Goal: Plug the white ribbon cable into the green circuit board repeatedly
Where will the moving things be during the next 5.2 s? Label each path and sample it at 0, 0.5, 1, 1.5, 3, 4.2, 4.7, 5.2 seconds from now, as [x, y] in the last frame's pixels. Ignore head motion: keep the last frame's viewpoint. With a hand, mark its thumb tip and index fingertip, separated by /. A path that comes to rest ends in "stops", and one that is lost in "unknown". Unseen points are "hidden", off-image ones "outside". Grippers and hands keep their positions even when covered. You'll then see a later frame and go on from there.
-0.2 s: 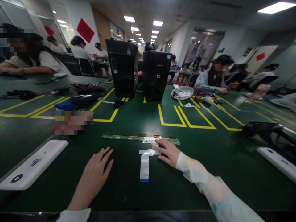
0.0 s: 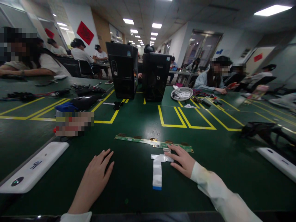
long green circuit board: [153, 143] [221, 161] [238, 154] [236, 145] [239, 148] [236, 144] [232, 155] [211, 151]
white ribbon cable with blue tip: [158, 167] [208, 171] [220, 150] [221, 143] [123, 174] [118, 181] stops
right hand: [171, 163]/[165, 154] [230, 185]/[224, 172] [233, 162]/[236, 158] [234, 151]/[237, 151] [140, 168]/[135, 158] [231, 143]/[236, 144] [237, 162]/[234, 158] [216, 164]/[211, 153]

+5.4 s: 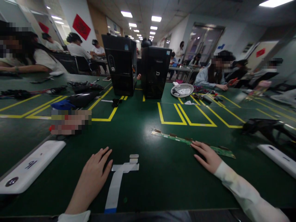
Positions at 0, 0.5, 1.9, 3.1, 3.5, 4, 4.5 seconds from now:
long green circuit board: [190, 142] [149, 140] [137, 143] [136, 141] stops
white ribbon cable with blue tip: [117, 180] [117, 180] [117, 180] [140, 159] stops
left hand: [112, 161]/[111, 150] [111, 161]/[110, 150] [112, 162]/[112, 150] [156, 167]/[158, 155] [154, 166]/[156, 155] [157, 168]/[156, 154] [158, 166]/[156, 152]
right hand: [196, 155]/[191, 145] [154, 154]/[152, 143] [165, 156]/[160, 146] [163, 155]/[157, 145] stops

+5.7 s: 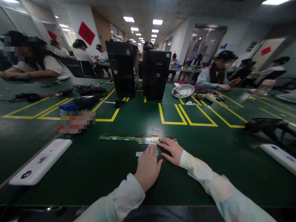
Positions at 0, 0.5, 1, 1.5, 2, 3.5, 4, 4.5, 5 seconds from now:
long green circuit board: [138, 139] [138, 138] [139, 138] [138, 141] [139, 141] [140, 140] [139, 141] [138, 143] [134, 145]
white ribbon cable with blue tip: [140, 158] [140, 155] [145, 159] [145, 159] [141, 157] [140, 167] [140, 168] [143, 174] [142, 171]
left hand: [160, 159]/[157, 148] [159, 158]/[156, 148] [146, 154]/[147, 144] [131, 174]/[134, 161] [157, 176]/[159, 159] [162, 169]/[158, 157] [163, 168]/[159, 155] [117, 162]/[113, 153] [113, 162]/[113, 155]
right hand: [162, 154]/[157, 144] [162, 154]/[158, 144] [162, 154]/[157, 143] [164, 157]/[159, 147] [166, 162]/[159, 152] [167, 163]/[159, 152] [166, 162]/[159, 151] [160, 168]/[152, 157] [156, 165]/[149, 155]

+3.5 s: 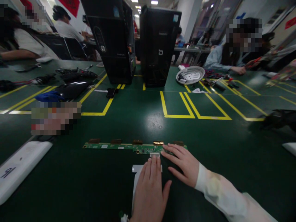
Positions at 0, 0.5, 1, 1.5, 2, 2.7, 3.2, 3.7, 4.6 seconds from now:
long green circuit board: [136, 147] [134, 149] [132, 157] [126, 159] [127, 157] [201, 152] [248, 157] [250, 149] [253, 136]
white ribbon cable with blue tip: [138, 176] [138, 174] [141, 182] [140, 178] [140, 173] [195, 173] [225, 160] [225, 150] [225, 134]
left hand: [165, 176]/[159, 160] [167, 175]/[161, 158] [108, 171]/[104, 158] [104, 169]/[104, 158] [105, 165]/[105, 155] [107, 163]/[106, 153] stops
right hand: [171, 167]/[162, 153] [169, 166]/[161, 152] [162, 175]/[152, 161] [157, 170]/[149, 158] [156, 170]/[148, 155] [215, 183]/[207, 165] [250, 181]/[237, 169] unknown

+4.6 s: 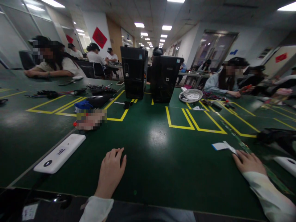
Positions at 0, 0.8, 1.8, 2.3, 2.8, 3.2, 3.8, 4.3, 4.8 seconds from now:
long green circuit board: [246, 148] [248, 148] [242, 144] [235, 147] [224, 152] [198, 142] [159, 131] [152, 132] [150, 133]
white ribbon cable with blue tip: [222, 146] [123, 168] [125, 166] stops
left hand: [124, 155]/[123, 149] [120, 152]/[122, 148] [122, 156]/[126, 153] [122, 154]/[126, 151] [123, 155]/[126, 151] [123, 155]/[126, 151] [123, 155]/[126, 151] [124, 156]/[126, 151] [127, 161]/[131, 155]
right hand: [234, 155]/[236, 152] [141, 167]/[137, 158] [239, 149]/[243, 148] [237, 155]/[239, 154] [232, 168]/[228, 157] [205, 159]/[201, 149] [163, 151]/[160, 140] [166, 149]/[162, 140] [170, 149]/[166, 141]

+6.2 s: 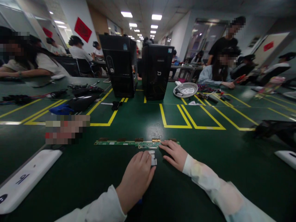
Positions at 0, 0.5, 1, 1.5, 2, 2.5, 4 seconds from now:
white ribbon cable with blue tip: [149, 164] [139, 166] stops
left hand: [154, 166]/[153, 157] [156, 173]/[156, 159] [158, 173]/[157, 157] [158, 171]/[157, 156] [158, 171]/[157, 156] [159, 174]/[157, 156] [161, 175]/[158, 156]

